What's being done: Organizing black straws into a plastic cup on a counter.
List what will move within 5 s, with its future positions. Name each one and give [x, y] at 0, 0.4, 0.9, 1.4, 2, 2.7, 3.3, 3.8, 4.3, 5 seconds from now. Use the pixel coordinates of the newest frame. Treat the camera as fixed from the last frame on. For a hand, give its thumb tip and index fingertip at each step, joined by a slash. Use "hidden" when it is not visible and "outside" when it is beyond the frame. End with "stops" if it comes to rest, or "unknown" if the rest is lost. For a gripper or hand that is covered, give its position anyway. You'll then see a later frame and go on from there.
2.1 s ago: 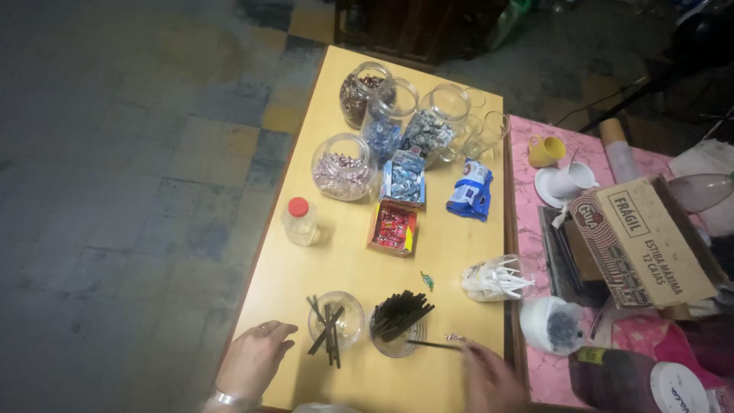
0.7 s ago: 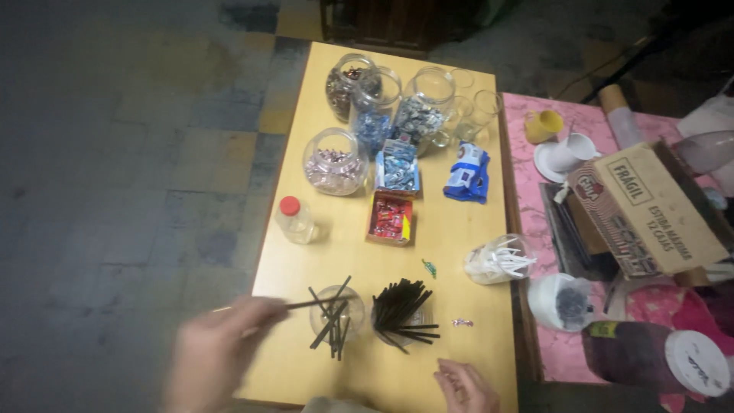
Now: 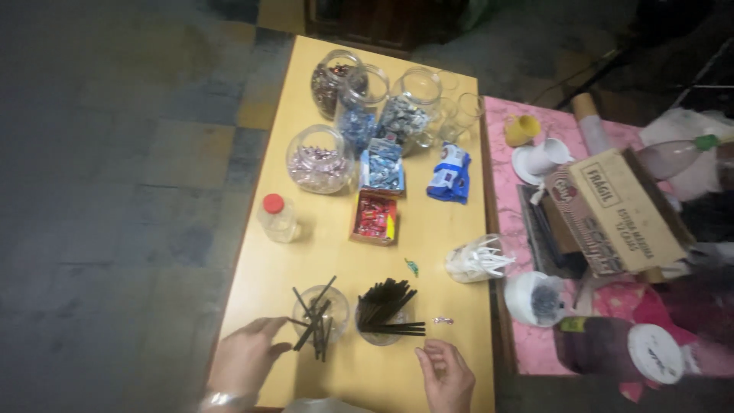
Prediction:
black straw: [398, 332] [401, 328] [401, 334] [336, 341] hidden hidden hidden hidden hidden hidden
black straw: hidden hidden hidden [395, 322] [399, 326] [407, 355] [312, 310] hidden hidden hidden
black straw: hidden hidden hidden hidden hidden [401, 324] [401, 324] [410, 331] [317, 324] hidden
left hand: [287, 346]/[283, 323] [279, 349]/[278, 323] [282, 348]/[283, 323] [281, 358]/[292, 333] [308, 349]/[324, 332] [396, 378]/[409, 363] [318, 323]/[319, 320] [305, 354]/[324, 334] [306, 349]/[313, 334] [290, 347]/[281, 316]
right hand: [419, 351]/[426, 343] [417, 334]/[425, 337] [424, 340]/[434, 334] [343, 354]/[350, 344] [415, 330]/[426, 321] [426, 395]/[427, 374] [422, 360]/[428, 354] [425, 334]/[432, 332] [437, 409]/[431, 402] [410, 322]/[417, 320]

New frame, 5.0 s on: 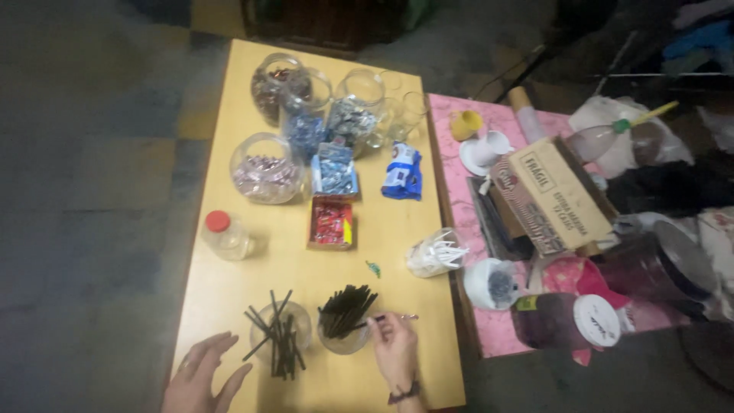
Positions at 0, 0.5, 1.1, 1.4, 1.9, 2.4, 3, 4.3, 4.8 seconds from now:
black straw: [362, 325] [333, 373] [285, 325] hidden hidden hidden hidden hidden hidden
black straw: hidden hidden hidden hidden [334, 354] [245, 343] hidden hidden hidden
black straw: hidden hidden hidden hidden hidden hidden [345, 316] [288, 325] [279, 320]
left hand: [247, 366]/[234, 336] [329, 408]/[338, 393] [291, 322]/[291, 318] [246, 335]/[255, 313] [312, 398]/[310, 372] [242, 345]/[247, 341] [216, 377]/[220, 343] [297, 337]/[300, 320] [270, 312]/[276, 295]
right hand: [371, 321]/[378, 318] [378, 384]/[382, 371] [390, 394]/[390, 374] [360, 349]/[359, 338] [361, 381]/[352, 374] unknown

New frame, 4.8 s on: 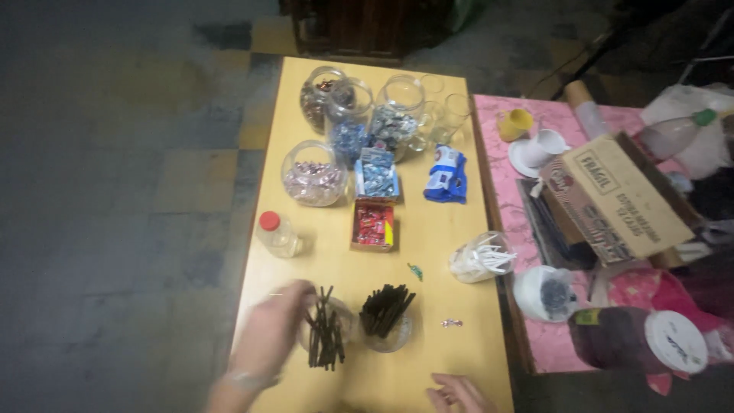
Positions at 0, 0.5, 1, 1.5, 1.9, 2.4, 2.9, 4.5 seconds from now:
clear plastic cup: [326, 325] [326, 325] [326, 325] [326, 325] [312, 330] [287, 341] [286, 338] [297, 314]
black straw: [312, 317] [291, 338] hidden hidden hidden hidden hidden hidden
black straw: hidden hidden hidden [355, 325] [363, 338] [325, 344] [291, 345] hidden
left hand: [304, 309]/[309, 293] [276, 339]/[272, 331] [285, 363]/[280, 339] [272, 361]/[276, 338] [320, 368]/[283, 302] [295, 364]/[255, 310] [291, 359]/[262, 302] [262, 324]/[258, 321]
right hand: [434, 389]/[439, 378] [434, 369]/[437, 360] [355, 330]/[354, 314] [355, 330]/[358, 323] [369, 344]/[375, 336] [362, 357]/[368, 350] [309, 382]/[303, 363] [392, 322]/[393, 310]

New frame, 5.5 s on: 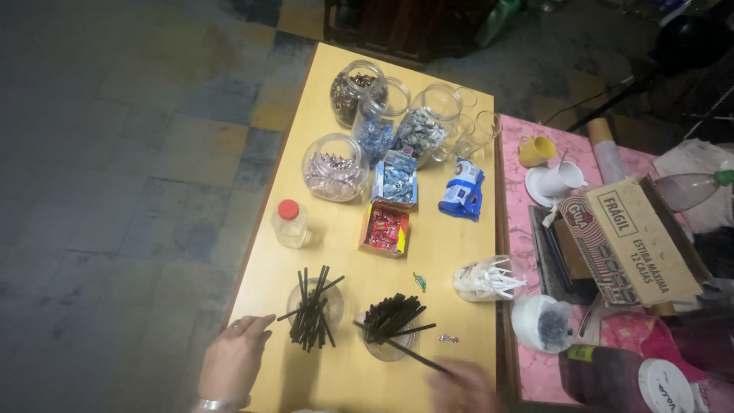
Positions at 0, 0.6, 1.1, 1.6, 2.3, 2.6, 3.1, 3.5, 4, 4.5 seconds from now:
black straw: [412, 330] [412, 330] [426, 332] [278, 296] [295, 303] [298, 302] [298, 302] hidden hidden hidden
black straw: hidden hidden hidden hidden [403, 331] [453, 355] [336, 321] hidden hidden hidden
black straw: hidden hidden hidden hidden hidden hidden hidden [367, 325] [354, 330] [289, 295]
left hand: [265, 335]/[270, 317] [319, 354]/[327, 335] [435, 352]/[440, 342] [258, 295]/[252, 286] [276, 304]/[275, 289] [268, 318]/[269, 304] [264, 329]/[265, 318] [356, 331]/[354, 321] [343, 332]/[340, 321] [274, 296]/[264, 292]

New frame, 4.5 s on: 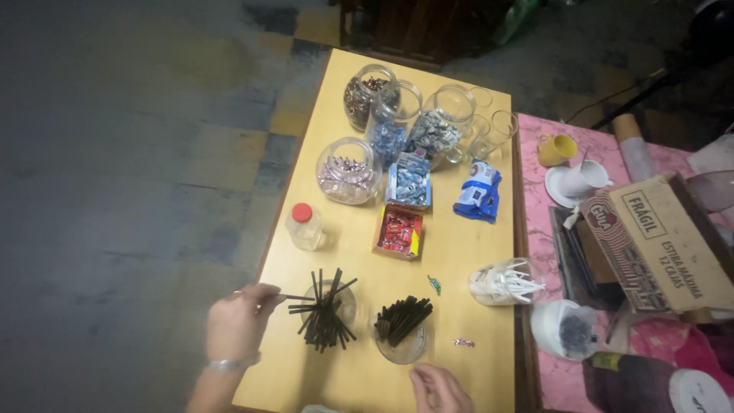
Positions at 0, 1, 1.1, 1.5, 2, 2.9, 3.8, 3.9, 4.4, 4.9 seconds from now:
black straw: [296, 297] [311, 300] [311, 300] hidden hidden hidden hidden hidden hidden hidden
black straw: hidden [381, 325] [381, 327] [396, 352] [398, 350] [320, 316] [320, 316] [320, 316] hidden hidden
black straw: hidden hidden hidden hidden hidden hidden [390, 328] [387, 328] [328, 308] hidden
left hand: [281, 298]/[272, 294] [259, 337]/[263, 314] [266, 343]/[282, 322] [357, 327]/[293, 286] [359, 308]/[298, 268] [313, 328]/[303, 304] [386, 332]/[385, 323] [381, 333]/[381, 322] [319, 314]/[315, 304] [324, 337]/[321, 322]
right hand: [415, 372]/[421, 365] [379, 338]/[383, 332] [381, 339]/[385, 330] [412, 369]/[414, 360] [431, 380]/[433, 369] [358, 387]/[360, 371] [416, 392]/[420, 379] [418, 391]/[423, 377] [420, 382]/[423, 372] [404, 346]/[401, 332]

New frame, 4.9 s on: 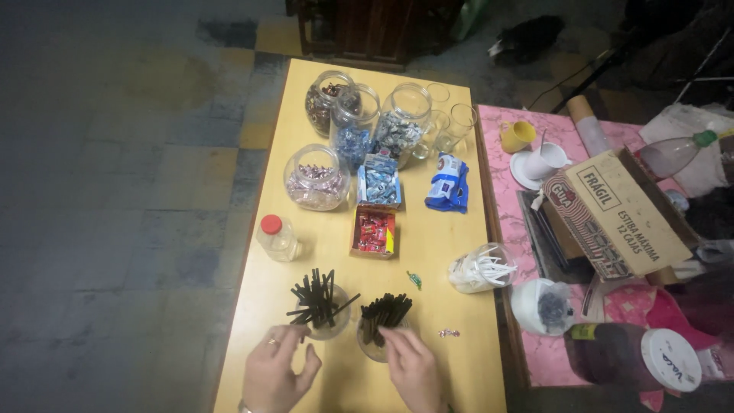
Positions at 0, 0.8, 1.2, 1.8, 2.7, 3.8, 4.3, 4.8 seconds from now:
black straw: [380, 325] [399, 340] [323, 320] hidden hidden hidden hidden hidden
left hand: [307, 344]/[302, 330] [317, 331]/[282, 291] [311, 321]/[291, 291] [312, 333]/[294, 315] [299, 321]/[294, 314] [294, 357]/[286, 344] [336, 342]/[336, 334] [374, 325]/[367, 314]
right hand: [389, 343]/[385, 330] [411, 351]/[429, 339] [331, 340]/[336, 330] [367, 380]/[370, 379] [403, 381]/[408, 380] [334, 330]/[330, 320] [370, 397]/[374, 380] [400, 402]/[403, 384]

